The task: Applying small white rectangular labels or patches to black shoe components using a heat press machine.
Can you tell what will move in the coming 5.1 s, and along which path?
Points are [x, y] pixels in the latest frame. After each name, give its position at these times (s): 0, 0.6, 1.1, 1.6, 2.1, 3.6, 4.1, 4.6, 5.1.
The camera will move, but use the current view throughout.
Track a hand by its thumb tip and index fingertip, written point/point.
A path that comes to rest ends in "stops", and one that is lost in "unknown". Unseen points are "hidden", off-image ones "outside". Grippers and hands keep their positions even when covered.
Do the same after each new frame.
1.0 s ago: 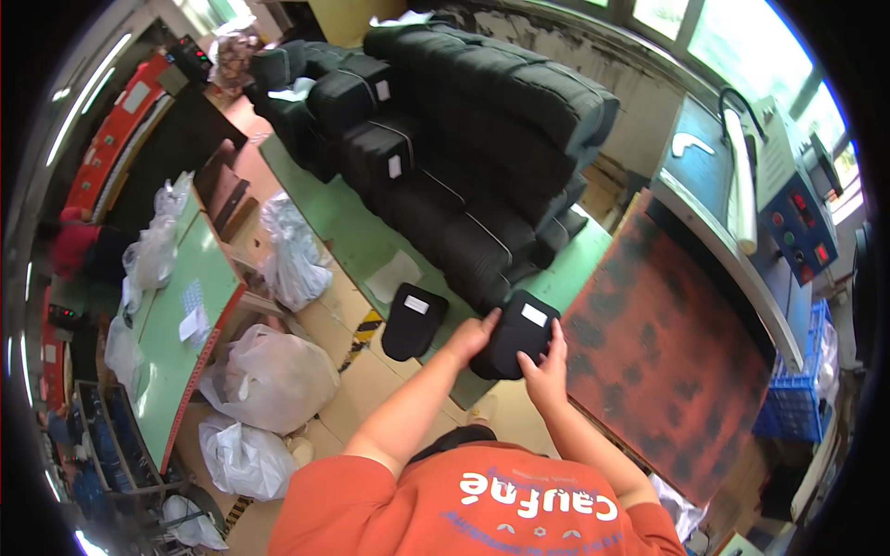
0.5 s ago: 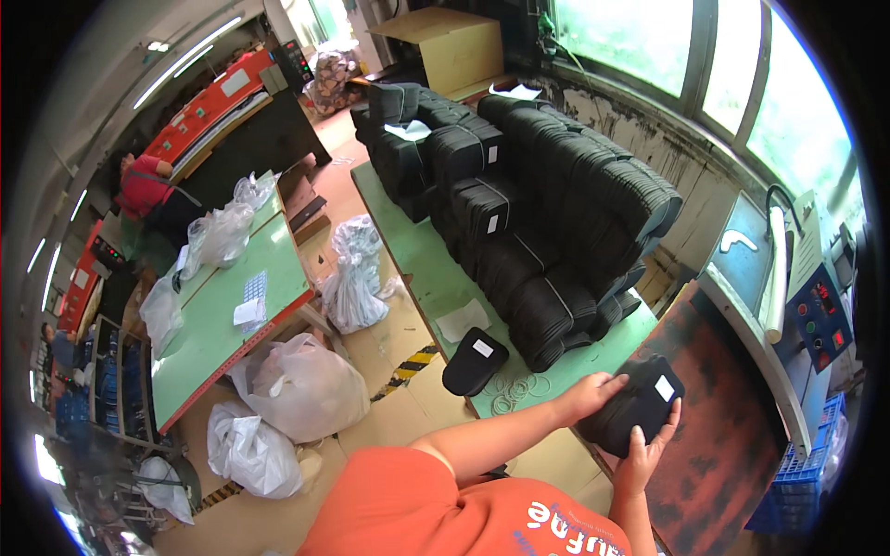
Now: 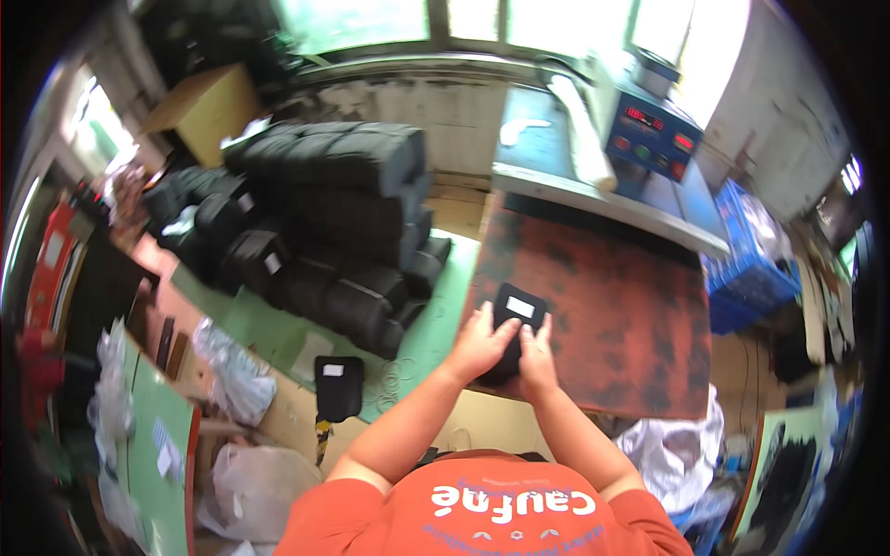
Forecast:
stack of black labelled shoe pieces: [512, 328] [626, 347] [702, 361] [694, 369] [700, 372] [695, 367] [701, 364] [705, 369] [705, 379]
black shoe piece with white label: hidden hidden hidden [663, 292] [635, 284] [694, 274] stops
black shoe piece with white label: hidden hidden hidden hidden hidden hidden hidden [682, 320] [697, 306]
left hand: [506, 323]/[490, 307] [613, 352]/[612, 314] [694, 350]/[696, 338] [648, 277]/[641, 273] [619, 267]/[612, 264] [677, 285]/[667, 277] [670, 281]/[665, 275] [669, 304]/[663, 301] [670, 318]/[665, 309]
right hand: [524, 326]/[545, 314] [643, 357]/[625, 336] [709, 369]/[696, 354] [706, 379]/[691, 360] [715, 382]/[693, 361] [707, 375]/[694, 361] [713, 371]/[700, 358] [718, 374]/[706, 363] [721, 380]/[707, 368]

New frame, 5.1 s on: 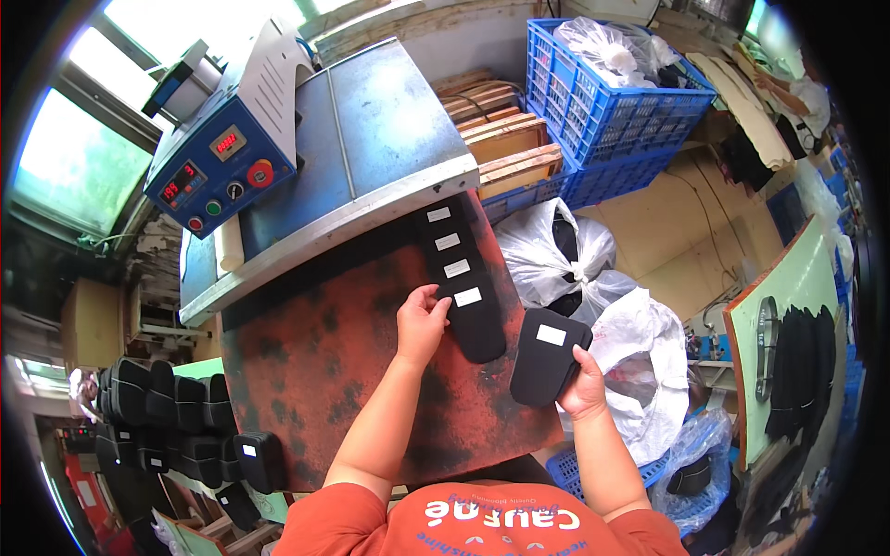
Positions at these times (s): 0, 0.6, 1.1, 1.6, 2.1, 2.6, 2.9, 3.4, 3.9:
stack of black labelled shoe pieces: [547, 357] [548, 373] [549, 387] [552, 409] [555, 399] [478, 340] [447, 348] [449, 332] hidden
black shoe piece with white label: [476, 320] [472, 301] stops
black shoe piece with white label: hidden [489, 349] [481, 331] stops
black shoe piece with white label: hidden hidden [499, 380] [493, 361] stops
black shoe piece with white label: hidden hidden hidden [511, 408] [499, 389] stops
black shoe piece with white label: hidden hidden hidden hidden hidden [415, 306] [382, 261] [374, 248] [374, 248]
black shoe piece with white label: hidden hidden hidden hidden hidden hidden hidden [394, 286] [394, 268]
left hand: [448, 300]/[440, 289] [463, 327]/[455, 312] [473, 359]/[457, 344] [492, 398]/[479, 375] [488, 421]/[472, 400] [401, 314]/[398, 323] [368, 257]/[364, 266] [372, 269]/[364, 260] [381, 283]/[371, 275]
right hand: [578, 347]/[552, 332] [569, 361]/[557, 345] [573, 370]/[561, 356] [579, 385]/[561, 374] [589, 368]/[562, 362] [506, 320]/[482, 310] [481, 322]/[459, 315] [465, 311]/[452, 310] [441, 343]/[445, 328]

